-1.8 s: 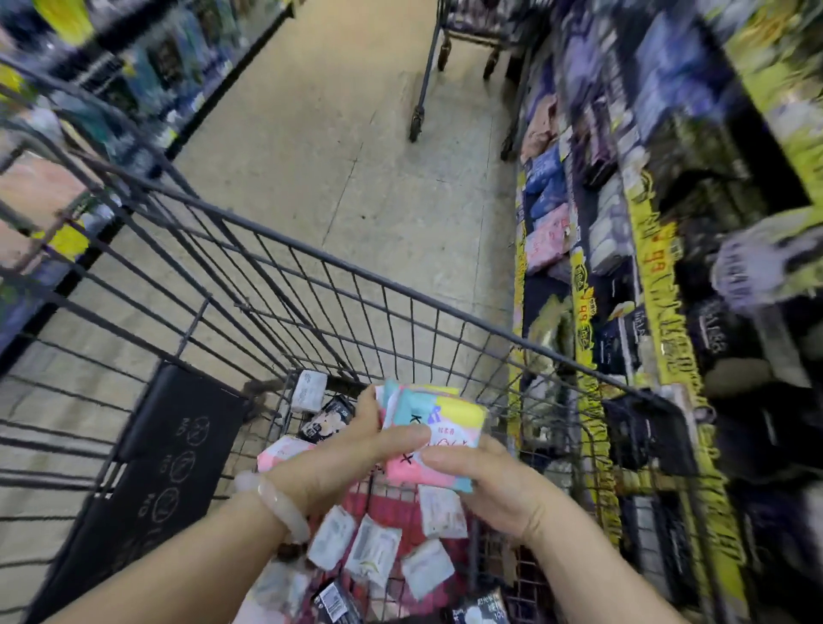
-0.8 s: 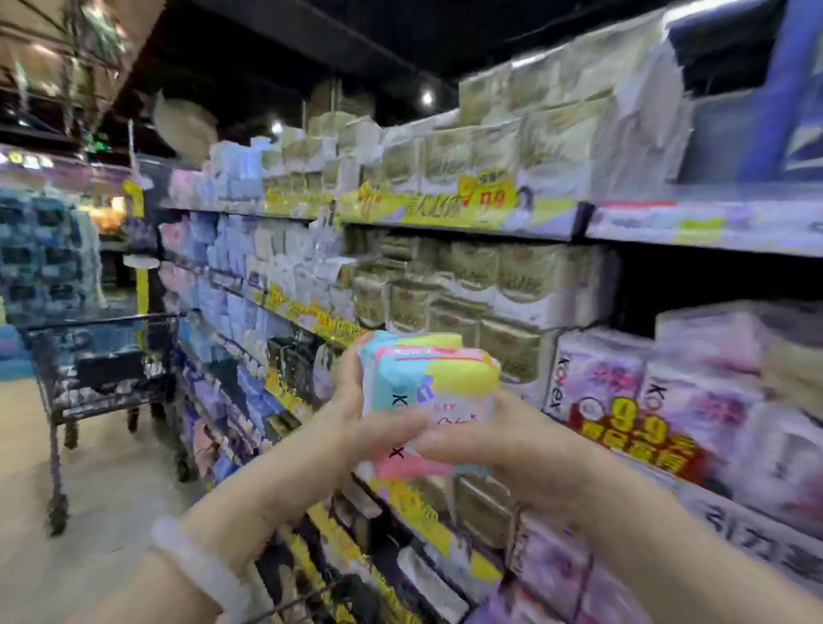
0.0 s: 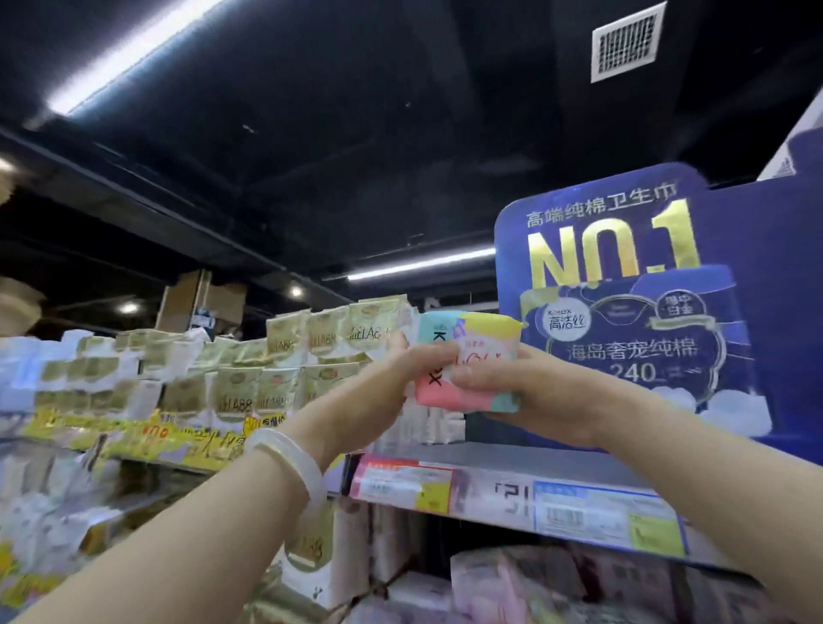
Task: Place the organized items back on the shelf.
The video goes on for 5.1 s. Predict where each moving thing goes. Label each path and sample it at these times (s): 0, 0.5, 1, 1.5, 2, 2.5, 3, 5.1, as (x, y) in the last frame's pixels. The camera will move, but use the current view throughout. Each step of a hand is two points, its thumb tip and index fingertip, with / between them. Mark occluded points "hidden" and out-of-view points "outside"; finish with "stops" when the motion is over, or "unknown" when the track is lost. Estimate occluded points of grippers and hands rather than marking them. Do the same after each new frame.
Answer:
stack of pastel Kotex packs: (467, 362) (477, 423) (458, 429) (443, 427) (427, 426) (417, 426) (414, 426) hidden
left hand: (465, 346)/(455, 356) (464, 421)/(469, 368) (458, 394)/(451, 365) (448, 444)/(443, 419) (418, 429)/(437, 416) (406, 421)/(435, 413) (443, 438)/(446, 405) unknown
right hand: (447, 384)/(416, 356) (456, 453)/(455, 415) (450, 451)/(439, 427) (452, 464)/(434, 446) (435, 444)/(429, 435) (431, 444)/(440, 422) (461, 442)/(431, 378) unknown

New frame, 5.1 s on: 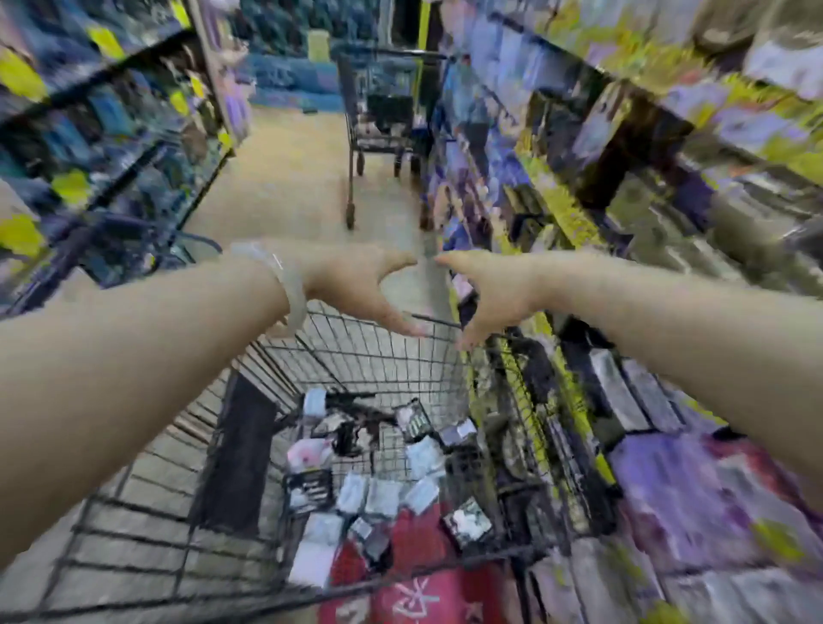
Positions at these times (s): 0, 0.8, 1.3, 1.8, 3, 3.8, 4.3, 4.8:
pastel Kotex pack: (309, 453) (317, 432) (307, 458) (312, 464) (303, 449) (300, 418) (356, 417) (349, 439)
pastel Kotex pack: (312, 564) (312, 564) (312, 564) (312, 564) (312, 564) (359, 427) (389, 397) (370, 417)
left hand: (425, 323)/(415, 248) (325, 436)/(312, 422) (304, 465)/(298, 451) (302, 466)/(303, 450) (314, 446)/(293, 445) (311, 412)/(308, 413) (367, 414)/(363, 409) (350, 414)/(366, 426)
right hand: (458, 351)/(433, 262) (348, 443)/(334, 423) (323, 451)/(315, 445) (318, 465)/(301, 451) (313, 534)/(295, 528) (367, 432)/(354, 438) (396, 387)/(383, 407) (375, 418)/(371, 426)

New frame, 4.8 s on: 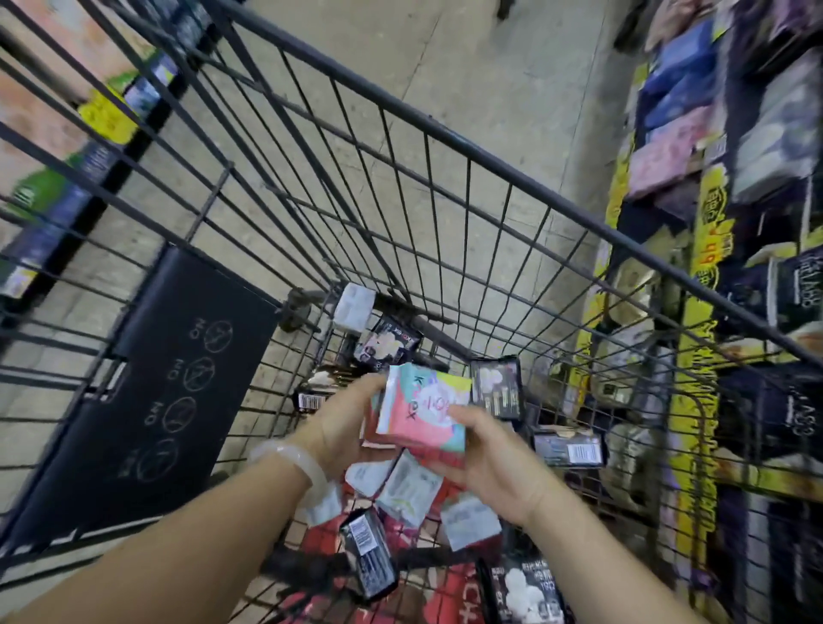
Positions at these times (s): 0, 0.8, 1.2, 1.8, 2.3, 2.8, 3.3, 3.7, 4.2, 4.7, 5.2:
pastel Kotex pack: (382, 414) (323, 396) (314, 401) (320, 372) (317, 364) (326, 377) (354, 381) (335, 331) (321, 313) (327, 321) (371, 384)
pastel Kotex pack: (427, 408) (331, 393) (321, 398) (317, 363) (315, 355) (324, 370) (353, 374) (334, 323) (318, 304) (326, 314) (374, 378)
white pad pack: (354, 308) (351, 309) (389, 322) (436, 387) (354, 316) stops
black Kotex pack: (418, 378) (418, 378) (418, 378) (418, 378) (418, 378) (418, 378) (418, 378) (418, 378) (418, 378) (425, 385) (465, 381)
white pad pack: (323, 502) (323, 502) (323, 502) (323, 502) (297, 477) (349, 488) (349, 488) (351, 483) (355, 493) stops
white pad pack: (368, 476) (368, 476) (368, 476) (368, 476) (368, 476) (404, 438) (413, 435) stops
left hand: (397, 372)/(417, 399) (347, 397)/(345, 393) (325, 401)/(319, 375) (330, 357)/(328, 356) (321, 353)/(317, 339) (332, 368)/(323, 351) (363, 374)/(359, 359) (345, 320)/(343, 309) (334, 303)/(322, 292) (335, 314)/(327, 300) (385, 383)/(381, 370)
right hand: (435, 414)/(425, 411) (340, 329)/(350, 287) (377, 354)/(387, 321) (429, 423)/(445, 429) (296, 533)/(285, 503) (391, 546)/(394, 524) (502, 486)/(503, 446) (374, 526)/(363, 519) (404, 394)/(386, 352) (343, 399)/(354, 357) (477, 421)/(493, 407)

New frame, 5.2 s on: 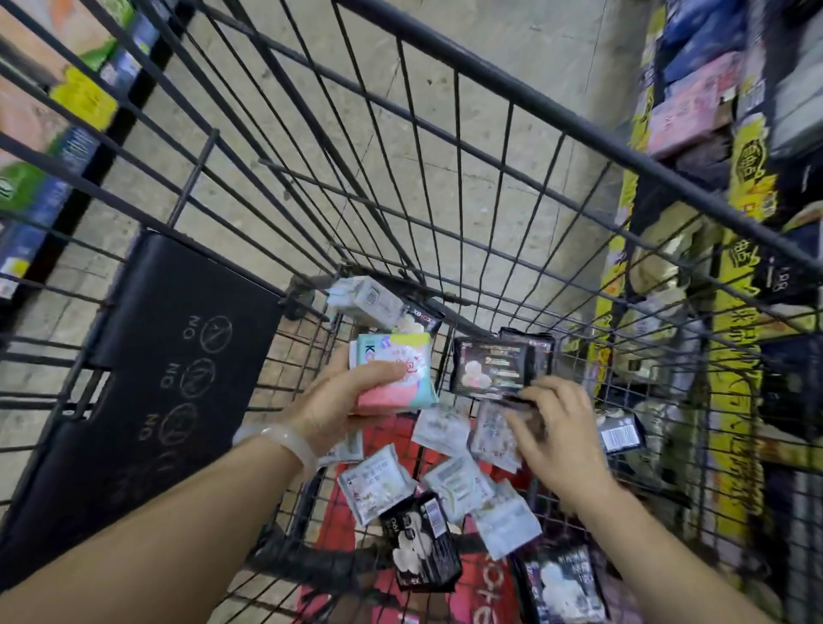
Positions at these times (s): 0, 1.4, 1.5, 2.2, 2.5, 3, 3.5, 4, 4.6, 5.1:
pastel Kotex pack: (390, 377) (407, 444) (429, 450) (540, 487) (613, 427) outside hidden hidden hidden hidden
pastel Kotex pack: (393, 371) (410, 440) (432, 446) (550, 490) (622, 428) outside hidden hidden hidden hidden
black Kotex pack: (490, 368) (442, 375) stops
left hand: (408, 377)/(398, 361) (432, 453)/(414, 416) (458, 465)/(438, 424) (613, 531)/(545, 446) (694, 463)/(652, 436) unknown
right hand: (506, 410)/(522, 394) (440, 491)/(474, 403) (436, 480)/(450, 414) (581, 572)/(541, 461) (682, 493)/(649, 420) unknown

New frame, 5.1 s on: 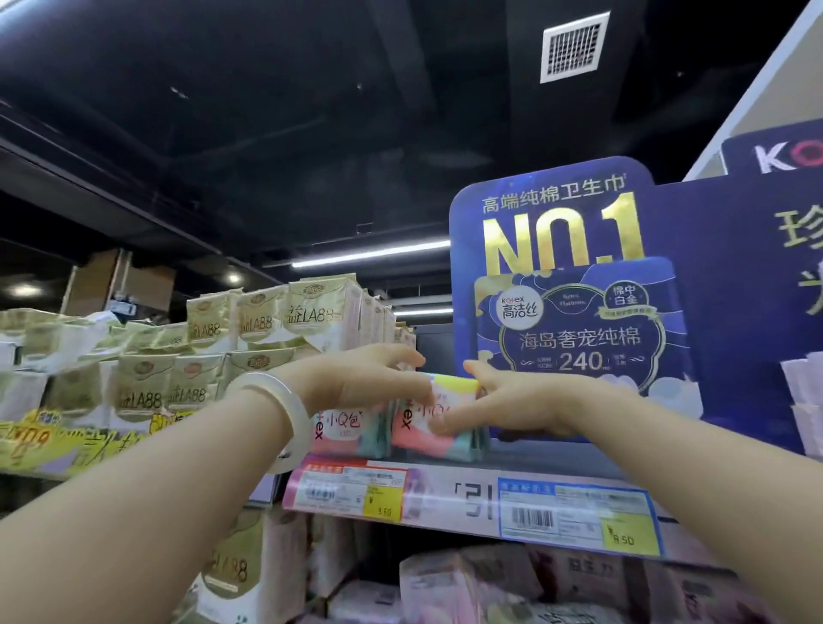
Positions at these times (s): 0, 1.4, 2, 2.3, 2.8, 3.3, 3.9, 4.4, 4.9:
pastel Kotex pack: (441, 418) (430, 423) (416, 458) hidden hidden hidden hidden hidden hidden
pastel Kotex pack: (435, 416) (424, 422) (411, 460) hidden hidden hidden hidden hidden hidden
left hand: (436, 395)/(434, 364) (422, 366)/(420, 370) (286, 431)/(298, 384) outside unknown
right hand: (426, 426)/(455, 362) (415, 353)/(440, 362) (235, 392)/(290, 333) outside unknown

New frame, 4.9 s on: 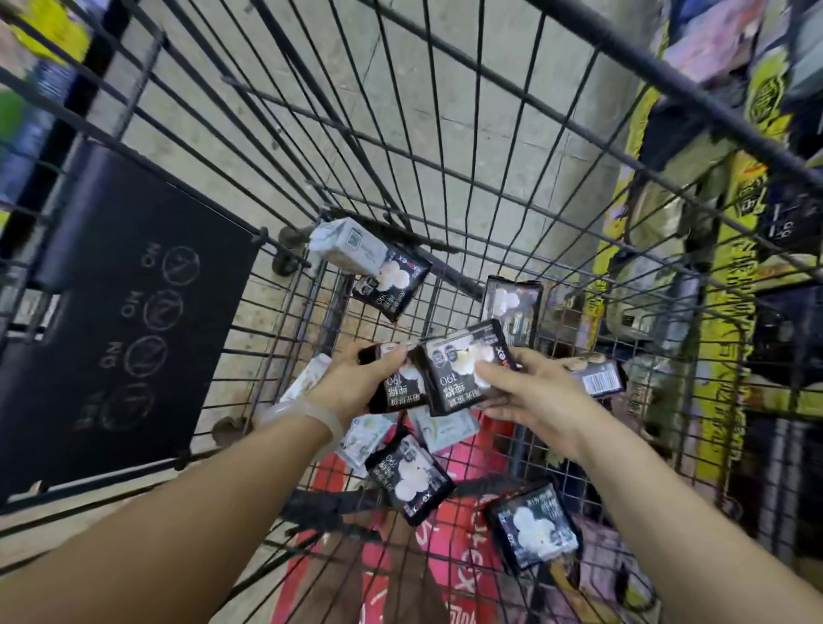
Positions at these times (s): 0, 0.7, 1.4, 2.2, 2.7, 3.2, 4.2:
black Kotex pack: (396, 377) (399, 380) (410, 397) (408, 408) (369, 409) (335, 390) (342, 383)
black Kotex pack: (468, 367) (465, 363) (465, 366) (421, 385) (373, 394) (337, 381) (354, 382)
black Kotex pack: (391, 279) (391, 279) (391, 279) (391, 279) (391, 279) (393, 282) (373, 354)
left hand: (408, 351)/(395, 352) (402, 343)/(393, 354) (391, 421)/(413, 387) (437, 416)/(445, 385) (375, 398)/(394, 384) (339, 377)/(349, 377) (332, 349)/(363, 366)
right hand: (470, 369)/(476, 359) (471, 357)/(482, 347) (473, 363)/(469, 339) (412, 363)/(417, 328) (351, 406)/(341, 336) (372, 277)/(411, 287) (358, 340)/(388, 329)

